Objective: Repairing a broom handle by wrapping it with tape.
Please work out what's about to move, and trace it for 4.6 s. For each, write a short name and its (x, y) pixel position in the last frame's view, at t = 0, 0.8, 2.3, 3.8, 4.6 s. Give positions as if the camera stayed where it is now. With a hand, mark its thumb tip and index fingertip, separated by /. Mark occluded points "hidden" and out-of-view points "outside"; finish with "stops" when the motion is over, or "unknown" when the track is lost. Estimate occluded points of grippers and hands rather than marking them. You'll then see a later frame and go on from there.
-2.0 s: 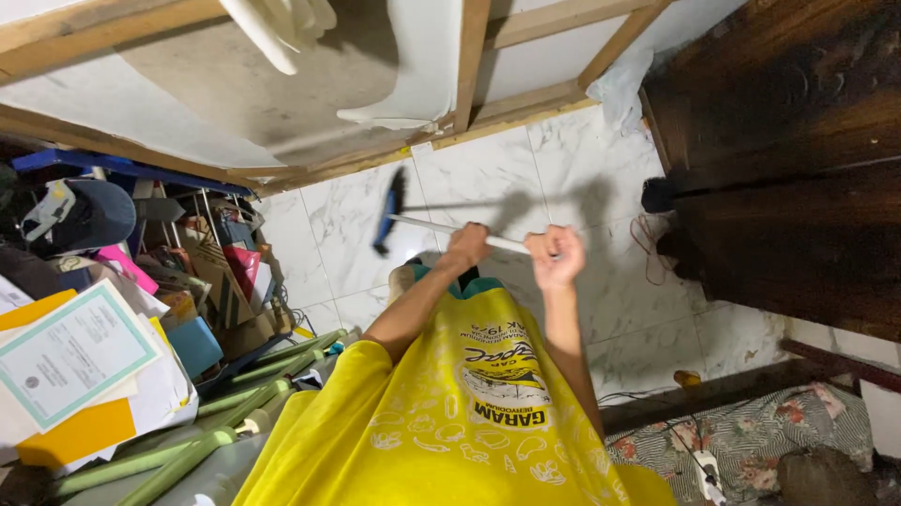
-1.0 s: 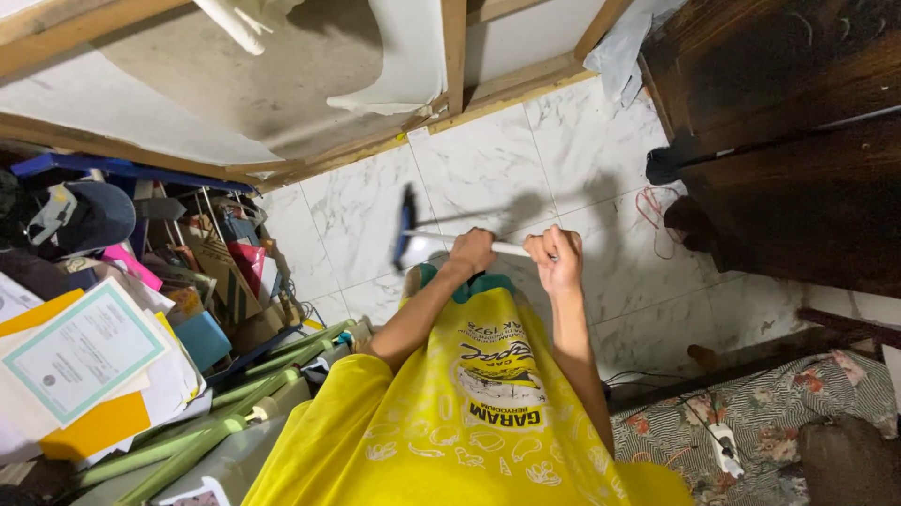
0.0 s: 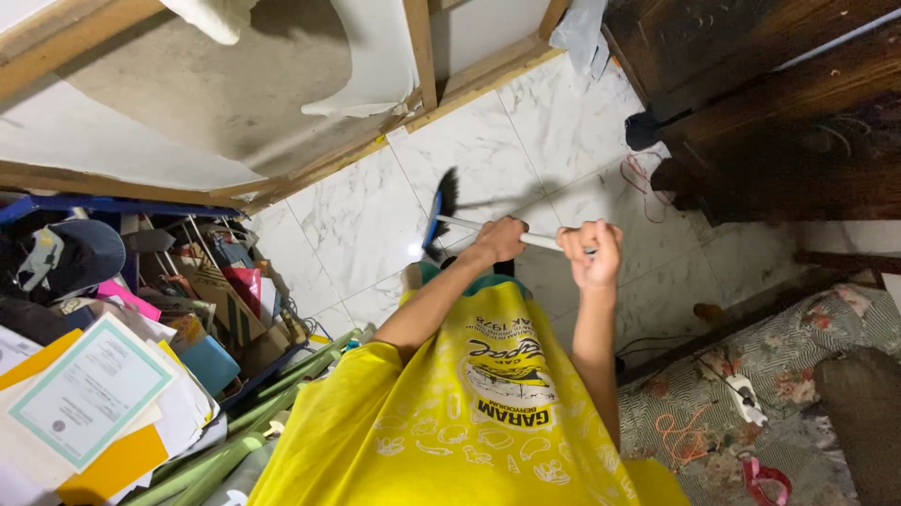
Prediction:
blue-headed broom with white handle: (469, 225) (504, 209) (493, 211) (506, 209) (498, 214)
left hand: (520, 241)/(521, 239) (554, 230)/(552, 228) (537, 230)/(535, 228) (569, 216)/(562, 212) (543, 229)/(541, 225)
right hand: (606, 219)/(595, 253) (657, 211)/(637, 244) (603, 200)/(614, 231) (667, 180)/(666, 207) (625, 199)/(627, 227)

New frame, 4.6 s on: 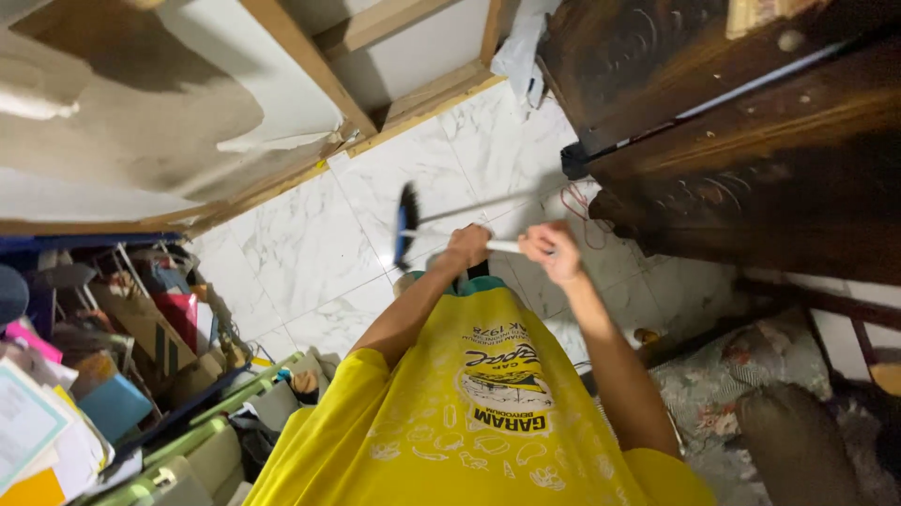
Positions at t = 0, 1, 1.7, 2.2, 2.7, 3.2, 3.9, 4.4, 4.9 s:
blue-headed broom with white handle: (439, 236) (446, 220) (444, 229) (435, 223) (475, 226) (501, 216) (471, 207) (423, 232) (422, 231)
left hand: (487, 249)/(485, 246) (486, 242)/(485, 238) (491, 252)/(488, 250) (494, 253)/(487, 245) (528, 250)/(522, 247) (531, 255)/(539, 247) (511, 239)/(512, 232) (470, 248)/(469, 247) (475, 246)/(472, 243)
right hand: (550, 224)/(554, 250) (542, 229)/(549, 255) (535, 253)/(545, 279) (576, 246)/(574, 269) (613, 237)/(612, 263) (568, 260)/(579, 282) (546, 248)/(557, 265) (530, 234)/(537, 260) (543, 223)/(547, 249)

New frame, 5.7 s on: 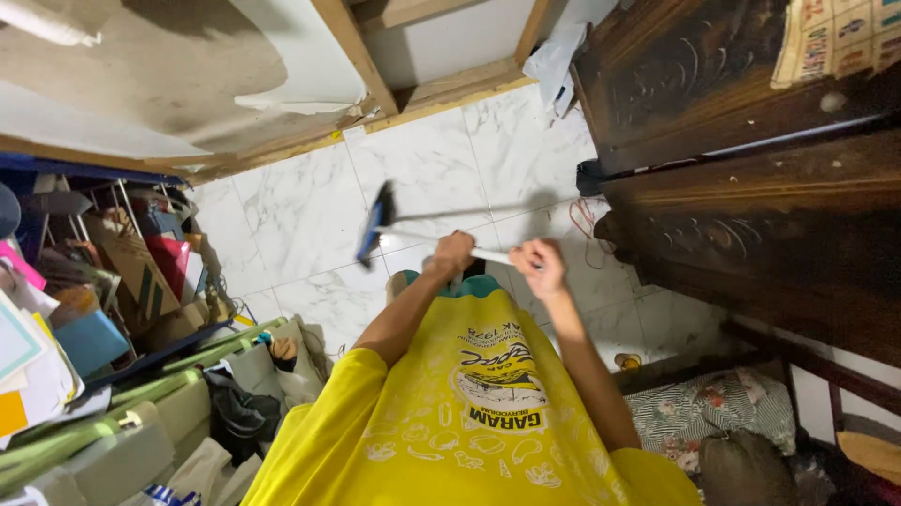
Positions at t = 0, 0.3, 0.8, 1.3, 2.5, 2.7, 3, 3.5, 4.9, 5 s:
blue-headed broom with white handle: (420, 236) (432, 235) (408, 238) (440, 223) (477, 209) (458, 210) (410, 232) (468, 216) (540, 224) (516, 221)
left hand: (471, 252)/(468, 250) (478, 253)/(477, 248) (463, 253)/(460, 251) (490, 245)/(487, 243) (511, 241)/(508, 240) (495, 244)/(496, 241) (453, 260)/(456, 254) (519, 244)/(513, 238) (592, 239)/(582, 235) (564, 239)/(557, 236)
right hand: (542, 237)/(541, 263) (519, 232)/(527, 258) (533, 235)/(535, 261) (573, 231)/(561, 261) (537, 253)/(544, 281) (567, 249)/(561, 277) (501, 254)/(506, 280) (600, 229)/(589, 260) (704, 221)/(701, 250) (664, 228)/(671, 252)

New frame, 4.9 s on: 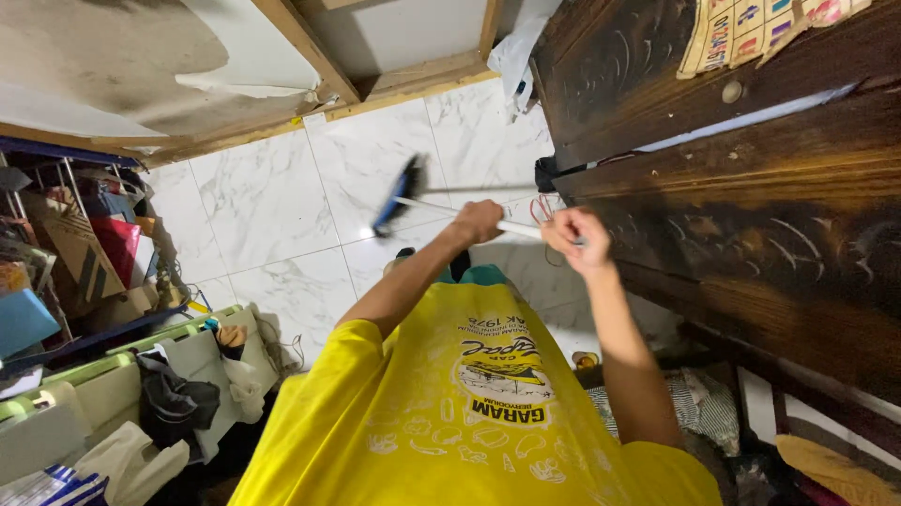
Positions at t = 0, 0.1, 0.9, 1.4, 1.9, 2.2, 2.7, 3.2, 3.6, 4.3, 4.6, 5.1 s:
blue-headed broom with white handle: (439, 209) (421, 207) (462, 195) (431, 192) (429, 198) (422, 188) (412, 202) (405, 203) (400, 212) (397, 226) (389, 214) (406, 220)
left hand: (501, 230)/(494, 226) (479, 230)/(473, 227) (409, 228)/(403, 208) (323, 258)/(319, 246) (305, 263)/(304, 251) (313, 263)/(307, 245) (370, 247)/(371, 239) (360, 241)/(360, 249) (341, 235)/(339, 253) (304, 224)/(317, 246) (328, 244)/(336, 262) (333, 253)/(343, 255)
right hand: (576, 209)/(577, 238) (546, 216)/(554, 241) (578, 141)/(566, 174) (430, 186)/(436, 185) (428, 191)/(433, 190) (409, 201)/(412, 191) (406, 226)/(404, 214) (398, 230)/(399, 211) (393, 232)/(392, 221) (379, 232)/(384, 220) (376, 234)/(379, 231) (392, 235)/(381, 224)

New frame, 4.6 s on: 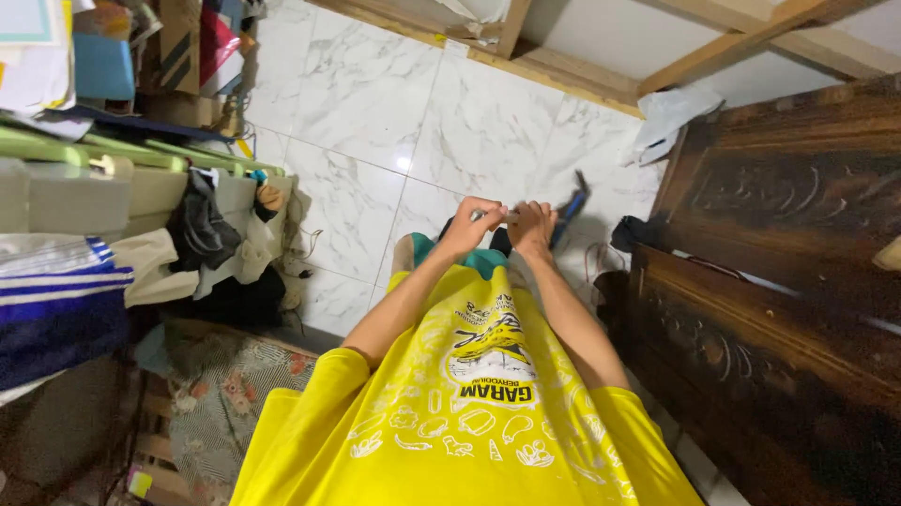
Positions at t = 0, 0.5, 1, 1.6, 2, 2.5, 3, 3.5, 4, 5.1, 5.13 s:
blue-headed broom with white handle: (555, 214) (554, 225) (512, 211) (480, 204) (503, 207) (443, 189) (391, 203) (384, 234) (369, 261) (333, 253) (331, 253)
left hand: (505, 210)/(494, 228) (485, 214)/(489, 220) (413, 202)/(420, 221) (413, 200)/(403, 220) (444, 206)/(441, 221) (391, 200)/(382, 216) (376, 247)/(373, 253) (335, 257)/(344, 267) (292, 288)/(303, 288) (284, 294)/(293, 297) (282, 295)/(289, 298)
right hand: (511, 215)/(515, 215) (515, 223)/(514, 207) (463, 220)/(467, 213) (444, 211)/(449, 204) (477, 211)/(480, 204) (429, 199)/(433, 197) (414, 220)/(416, 214) (392, 244)/(396, 241) (362, 270)/(369, 256) (346, 274)/(349, 268) (343, 275)/(347, 269)

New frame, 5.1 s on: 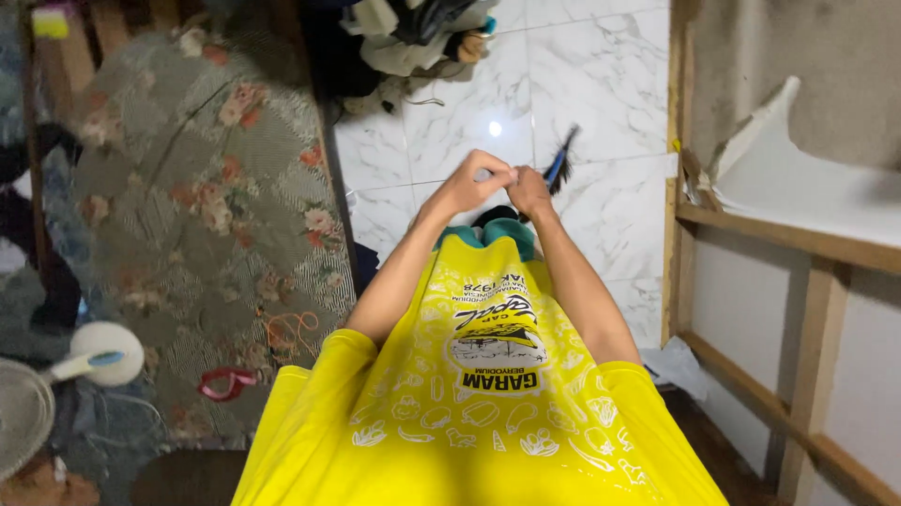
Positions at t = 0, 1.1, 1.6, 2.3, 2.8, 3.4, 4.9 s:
blue-headed broom with white handle: (549, 174) (541, 182) (573, 191) (618, 233) (649, 295) (664, 359) (688, 348)
left hand: (509, 175)/(503, 179) (461, 158)/(455, 181) (508, 123)/(486, 148) (617, 154)/(589, 169) (666, 288)/(642, 276) (695, 367)/(670, 352) (700, 359)/(670, 345)
right hand: (504, 178)/(507, 174) (486, 193)/(492, 184) (512, 171)/(518, 171) (574, 182)/(576, 179) (611, 251)/(619, 247) (626, 309)/(629, 309) (636, 309)/(642, 303)

